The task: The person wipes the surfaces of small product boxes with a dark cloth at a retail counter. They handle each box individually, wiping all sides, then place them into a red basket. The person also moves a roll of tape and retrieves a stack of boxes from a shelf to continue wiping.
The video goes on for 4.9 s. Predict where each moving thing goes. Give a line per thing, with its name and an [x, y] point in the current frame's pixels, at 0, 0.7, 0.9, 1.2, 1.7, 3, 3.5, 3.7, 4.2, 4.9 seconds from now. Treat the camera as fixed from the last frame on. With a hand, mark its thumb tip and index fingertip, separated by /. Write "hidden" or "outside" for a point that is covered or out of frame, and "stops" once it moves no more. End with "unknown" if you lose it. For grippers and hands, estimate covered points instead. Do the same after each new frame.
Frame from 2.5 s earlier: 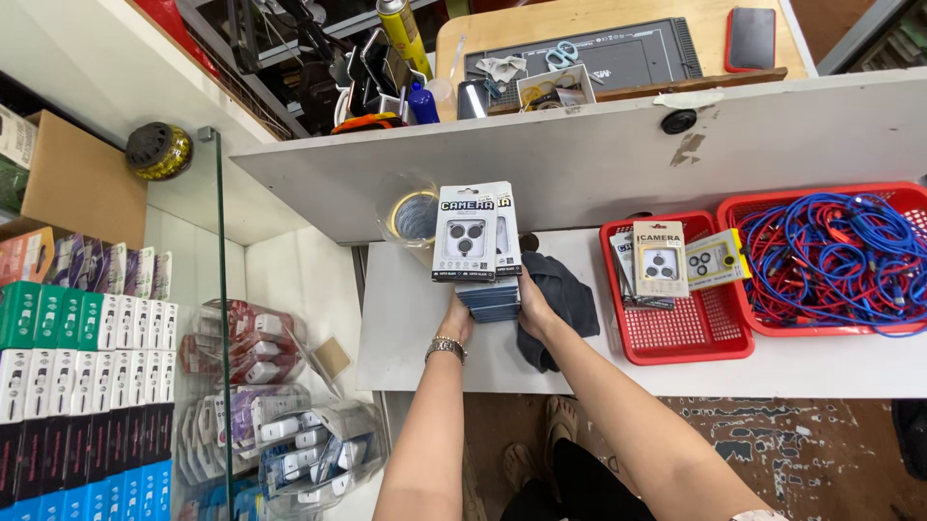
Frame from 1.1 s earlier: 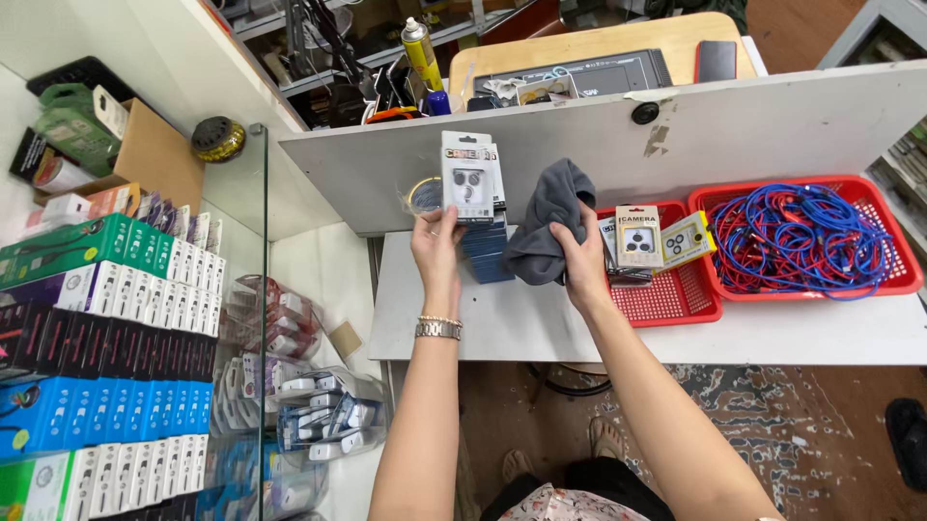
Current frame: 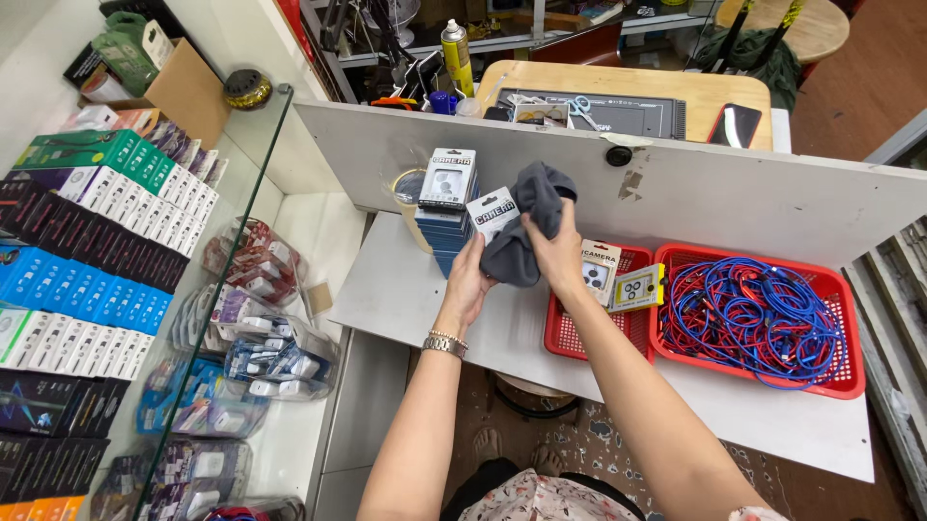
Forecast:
dark gray cloth: [527, 220] [498, 211] [536, 205] [522, 216] [521, 199] [515, 223] [507, 209] [512, 220] [564, 212] [603, 231]
white camera lens protector box: [498, 227] [489, 245] [497, 244] [492, 242] [486, 221] [485, 228] [495, 259] [498, 256] [512, 275] [523, 304]
left hand: [480, 239]/[497, 232] [495, 252]/[487, 219] [485, 250]/[477, 220] [479, 246]/[473, 218] [478, 228]/[470, 202] [474, 219]/[500, 204] [514, 264]/[508, 239] [517, 268]/[513, 246] [523, 273]/[526, 274] [526, 288]/[503, 274]
right hand: [522, 220]/[543, 208] [499, 211]/[511, 185] [533, 197]/[544, 183] [524, 207]/[531, 190] [514, 242]/[527, 211] [509, 245]/[506, 238] [522, 250]/[521, 223] [515, 238]/[516, 211] [576, 205]/[584, 196] [617, 222]/[615, 219]

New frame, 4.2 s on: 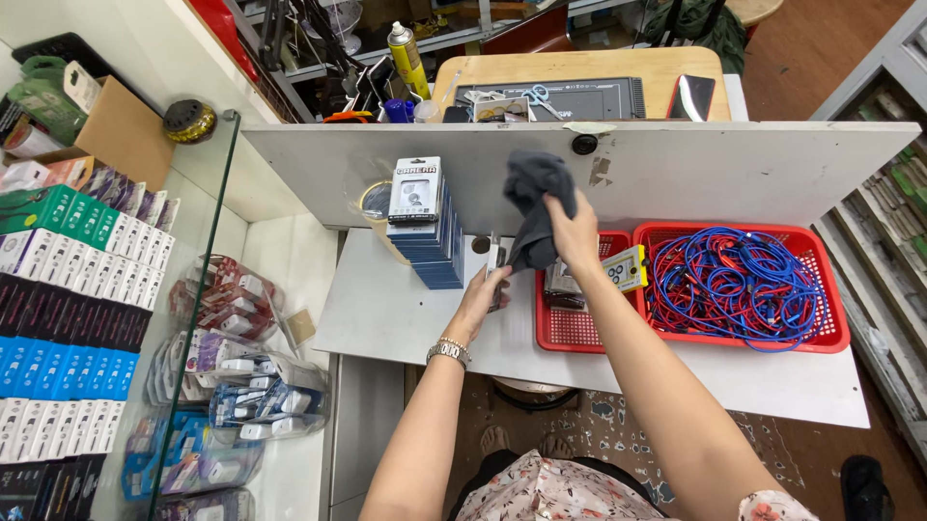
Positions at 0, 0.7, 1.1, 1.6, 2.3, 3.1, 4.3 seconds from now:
dark gray cloth: [539, 203] [580, 215] [505, 224] [508, 216] [385, 290] [322, 308] [373, 302]
white camera lens protector box: [494, 272] [502, 305] stops
white camera lens protector box: [414, 191] [414, 191] [414, 186] [479, 208] [397, 334] [356, 363] [330, 351]
left hand: [505, 269]/[507, 269] [509, 282]/[485, 270] [446, 209]/[374, 177] [487, 256]/[441, 211] [360, 304]/[380, 288] [347, 340]/[344, 321] [369, 354]/[287, 304]
right hand: [550, 195]/[557, 184] [592, 207]/[590, 204] [517, 210]/[516, 205] [500, 215]/[511, 188] [394, 326]/[392, 303] [329, 328]/[336, 308] [345, 280]/[354, 251]

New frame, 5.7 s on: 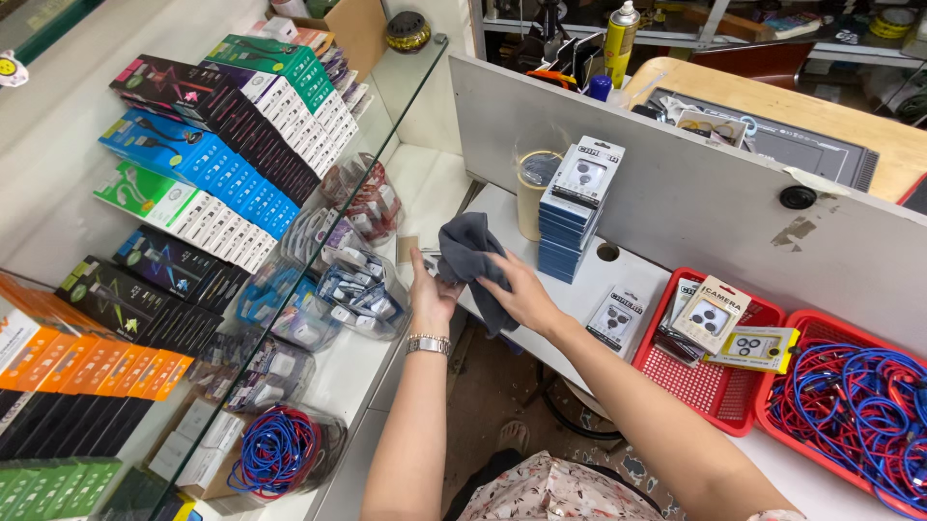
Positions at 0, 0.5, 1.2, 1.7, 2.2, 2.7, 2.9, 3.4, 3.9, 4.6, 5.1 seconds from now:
dark gray cloth: [475, 260] [500, 271] [685, 309] [674, 259] [657, 214] [558, 243] [508, 215] [496, 272] [529, 255] [504, 271] [515, 266]
white camera lens protector box: [439, 266] [461, 269] [613, 310] stops
white camera lens protector box: [587, 171] [587, 171] [587, 171] [587, 171] [624, 183] [516, 227] [482, 243] [425, 250] [471, 266] [474, 270] [477, 261]
left hand: [413, 250]/[438, 250] [430, 254]/[456, 244] [607, 307]/[602, 286] [622, 235]/[607, 214] [624, 241]/[595, 171] [482, 216]/[512, 206] [456, 226]/[481, 213] [397, 238]/[427, 223] [468, 243]/[456, 221] [491, 288]/[462, 241] [495, 285]/[465, 234]
right hand: [482, 282]/[476, 257] [505, 296]/[500, 271] [697, 287]/[695, 287] [695, 242]/[686, 244] [649, 208]/[681, 175] [543, 232]/[558, 215] [504, 258]/[510, 213] [503, 299]/[488, 270] [520, 255]/[525, 237] [489, 257]/[491, 234] [505, 266]/[506, 232]

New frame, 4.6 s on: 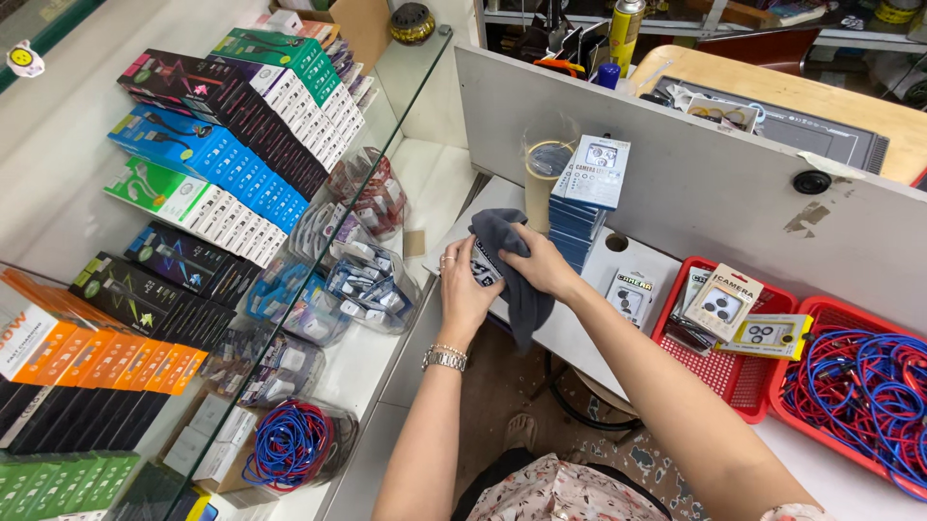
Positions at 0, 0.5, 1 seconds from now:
dark gray cloth: [513, 265] [524, 260] [513, 221]
left hand: [501, 282]/[471, 235] [505, 279]/[474, 229] [514, 278]/[493, 226]
right hand: [498, 251]/[500, 229] [514, 260]/[515, 227] [503, 213]/[511, 183]

